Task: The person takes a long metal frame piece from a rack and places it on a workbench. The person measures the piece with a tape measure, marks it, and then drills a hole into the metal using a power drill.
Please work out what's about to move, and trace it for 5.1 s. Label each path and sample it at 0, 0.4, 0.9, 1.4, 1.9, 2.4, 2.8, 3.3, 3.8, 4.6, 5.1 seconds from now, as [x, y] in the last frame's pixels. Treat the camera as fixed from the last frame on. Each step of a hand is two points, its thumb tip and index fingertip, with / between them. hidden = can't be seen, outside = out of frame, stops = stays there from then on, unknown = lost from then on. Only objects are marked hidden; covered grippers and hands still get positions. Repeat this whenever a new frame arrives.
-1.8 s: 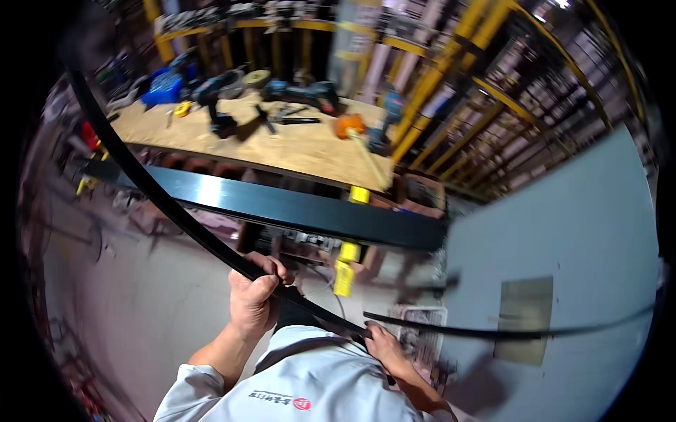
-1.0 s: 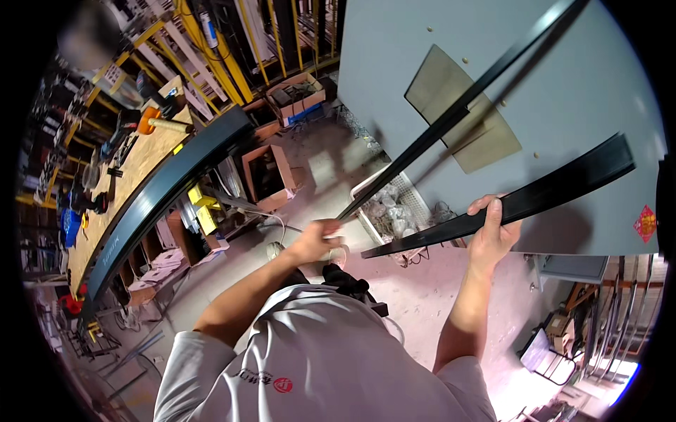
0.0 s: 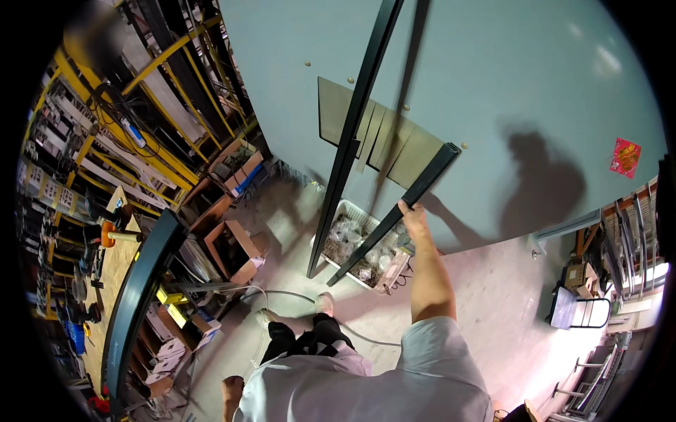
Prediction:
short narrow black metal strip: [405, 206] [416, 216] [382, 240] stops
grooved black metal profile: [134, 295] [134, 295] [134, 295] [134, 295] [140, 346] [129, 355] [119, 352] [104, 351] [102, 337] [97, 329] [97, 329]
long wide black metal profile: [116, 410] [116, 410] [116, 410] [116, 410] [116, 410] [116, 410] [116, 410] [116, 410] [116, 410] [159, 358] [137, 382]
clear plastic film: hidden hidden hidden hidden hidden hidden [112, 358] [99, 353] [97, 338] [97, 329] [97, 329]
left hand: [238, 379]/[242, 384] [234, 376]/[237, 380] [233, 358]/[234, 359] [208, 364]/[214, 366] [148, 353]/[150, 350] [126, 359]/[124, 351] [114, 359]/[113, 351] [105, 354]/[106, 349] [111, 353]/[116, 352] [107, 362]/[112, 363] [132, 399]/[136, 397]
right hand: [399, 203]/[402, 205] [412, 214]/[414, 212] [402, 261]/[403, 263] [243, 311]/[235, 297] [149, 320]/[121, 302] [126, 340]/[116, 322] [115, 317]/[123, 314] [131, 321]/[107, 296] [119, 317]/[107, 304] [131, 349]/[114, 331] [149, 340]/[124, 326]

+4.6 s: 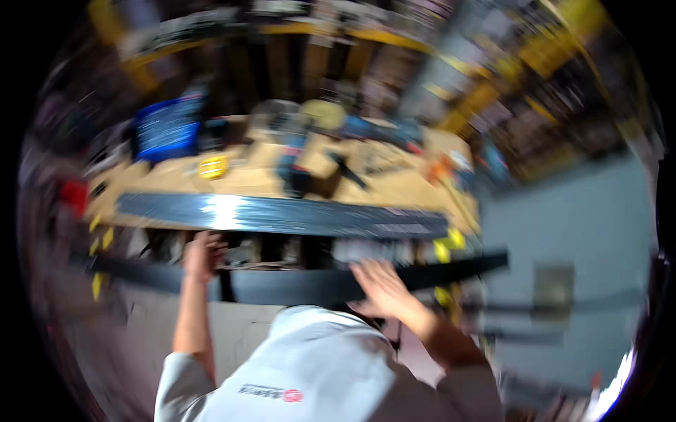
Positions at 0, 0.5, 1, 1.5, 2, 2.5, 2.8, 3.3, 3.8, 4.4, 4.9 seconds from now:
long wide black metal profile: [296, 287] [205, 278] [190, 288] [201, 347] [189, 394] [270, 401] [370, 366] outside [570, 377] [594, 353] [594, 341]
left hand: [207, 229]/[216, 237] [180, 286]/[187, 285] [187, 274]/[193, 267] [195, 323]/[198, 312] [187, 368]/[187, 357] [162, 397]/[169, 390] [144, 388]/[144, 351] [561, 383]/[566, 378] [544, 368]/[550, 366] [541, 350]/[541, 345] [480, 348]/[482, 343]
right hand: [361, 302]/[355, 263] [377, 301]/[366, 265] [382, 306]/[372, 268] [411, 340]/[418, 319] [414, 341]/[423, 330] [396, 366]/[412, 353] [416, 365]/[440, 357] [546, 397]/[558, 383] [541, 369]/[544, 366] [538, 354]/[541, 351] [543, 340]/[541, 340]

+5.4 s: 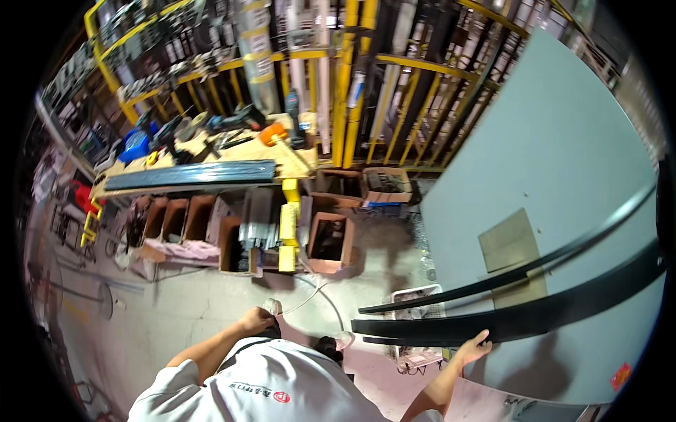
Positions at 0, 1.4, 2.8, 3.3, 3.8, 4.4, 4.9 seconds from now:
long wide black metal profile: [518, 322] [458, 318] stops
clear plastic film: [190, 175] [190, 175] [129, 169] [66, 159] [85, 205] [122, 187] [146, 241]
left hand: [272, 321]/[271, 322] [147, 218]/[147, 212] [103, 168]/[109, 166] [37, 191]/[36, 195] [73, 213]/[73, 213] [109, 179]/[122, 176] [134, 218]/[140, 212]
right hand: [487, 331]/[489, 341] [300, 176]/[305, 179] [168, 195]/[171, 173] [169, 196]/[172, 174] [120, 153]/[115, 163] [115, 178]/[123, 166] [149, 207]/[155, 200]

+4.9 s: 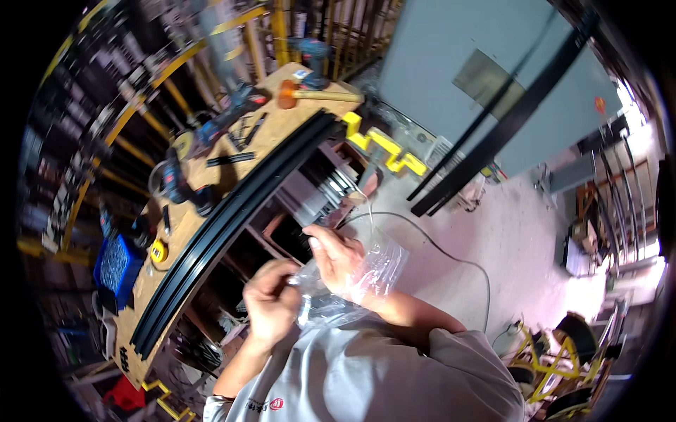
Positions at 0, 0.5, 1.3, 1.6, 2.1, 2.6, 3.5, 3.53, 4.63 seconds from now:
clear plastic film: [343, 283] [399, 262] [481, 233] [488, 232] [473, 206] [477, 201] [477, 216] [475, 216] hidden
left hand: [293, 292]/[300, 271] [412, 217]/[419, 212] [514, 186]/[517, 189] [522, 172]/[523, 179] [534, 176]/[534, 174] [520, 170]/[526, 177] [525, 165]/[525, 173] [522, 162]/[524, 171] [469, 218]/[469, 222]
right hand: [311, 244]/[305, 231] [444, 225]/[439, 221] [516, 203]/[523, 196] [531, 188]/[530, 179] [532, 179]/[522, 170] [532, 173]/[532, 174] [539, 170]/[532, 163] [539, 170]/[530, 163] [469, 208]/[466, 204]

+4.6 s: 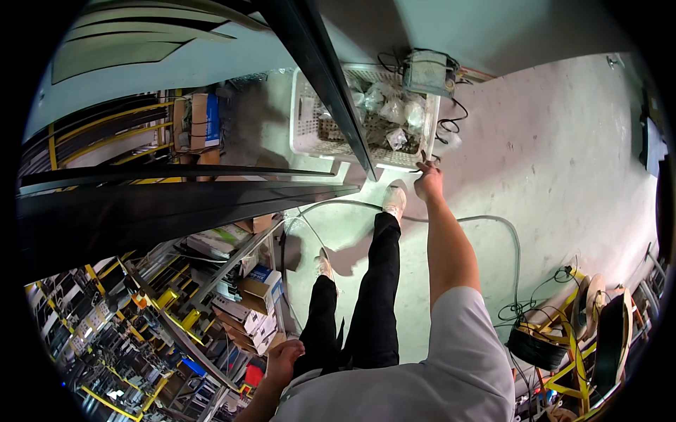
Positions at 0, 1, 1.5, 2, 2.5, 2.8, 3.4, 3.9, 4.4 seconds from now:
metal air blow gun with coiled hose: [425, 160] [417, 294] [385, 317] [391, 308] [327, 327] [281, 403] outside outside [201, 382]
left hand: [295, 348]/[301, 348] [416, 297]/[417, 283] [390, 324]/[390, 309] [396, 315]/[396, 298] [330, 322]/[343, 311] [244, 316]/[237, 311] [208, 349]/[216, 347] [189, 355]/[197, 365] [213, 390]/[199, 372]
right hand: [422, 174]/[416, 163] [436, 298]/[432, 286] [444, 165]/[458, 156] [458, 169]/[468, 163] [327, 352]/[326, 320] [298, 414]/[269, 394] outside outside [221, 390]/[199, 377]

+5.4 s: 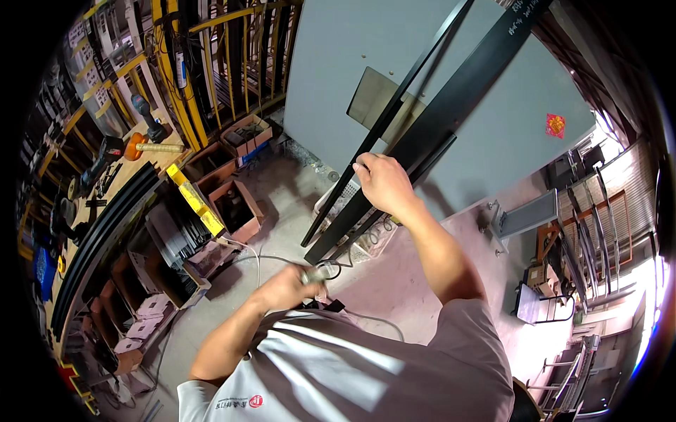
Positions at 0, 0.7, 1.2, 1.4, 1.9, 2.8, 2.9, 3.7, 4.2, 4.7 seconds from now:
grooved black metal profile: [93, 243] [93, 243] [93, 243] [93, 243] [93, 243] [93, 243] [93, 243] [106, 254] stops
metal air blow gun with coiled hose: [316, 274] [314, 290] [310, 308] [312, 309] [284, 275] [172, 256] [159, 246] [189, 159] [162, 178] [159, 167]
left hand: [320, 279]/[318, 281] [318, 300]/[319, 297] [322, 321]/[317, 316] [318, 320]/[311, 318] [291, 283]/[288, 292] [167, 243]/[168, 239] [163, 231]/[163, 229] [108, 218]/[109, 217] [111, 212]/[114, 214] [113, 210]/[115, 213]
right hand: [357, 168]/[363, 168] [363, 180]/[364, 174] [355, 193]/[352, 170] [348, 210]/[339, 188] [327, 213]/[315, 191] [209, 268]/[173, 244] [197, 253]/[161, 234] [195, 150]/[190, 155] [167, 166]/[163, 176] [162, 157]/[162, 166]

